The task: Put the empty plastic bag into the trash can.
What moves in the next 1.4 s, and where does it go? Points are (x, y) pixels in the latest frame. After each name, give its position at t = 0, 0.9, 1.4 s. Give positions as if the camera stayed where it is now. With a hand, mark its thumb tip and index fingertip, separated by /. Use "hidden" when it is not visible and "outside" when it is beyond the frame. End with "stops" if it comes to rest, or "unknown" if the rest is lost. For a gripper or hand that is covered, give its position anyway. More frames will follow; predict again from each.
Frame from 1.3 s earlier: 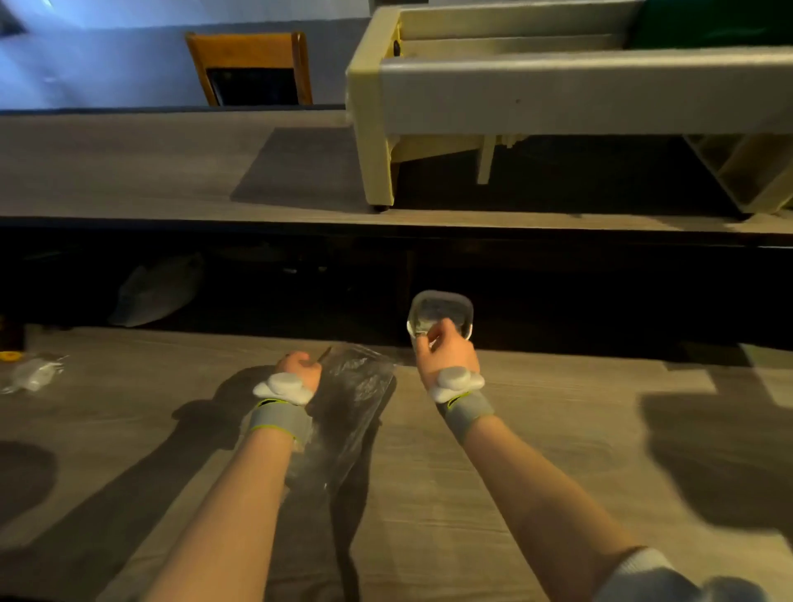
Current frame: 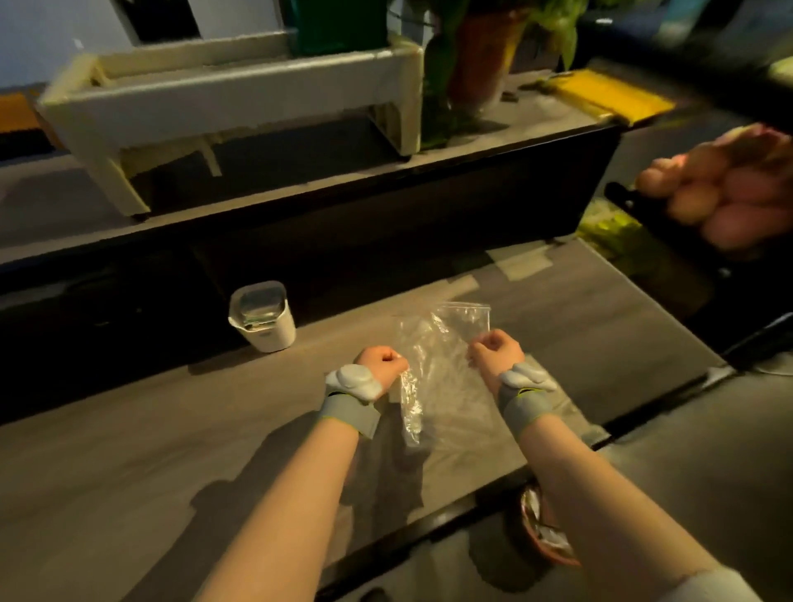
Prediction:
clear plastic zip bag: (446, 372) (643, 514) (568, 507)
left hand: (406, 365)/(403, 372) (615, 509)/(605, 504) (557, 517)/(554, 509)
right hand: (472, 351)/(470, 352) (658, 490)/(668, 486) (579, 512)/(580, 497)

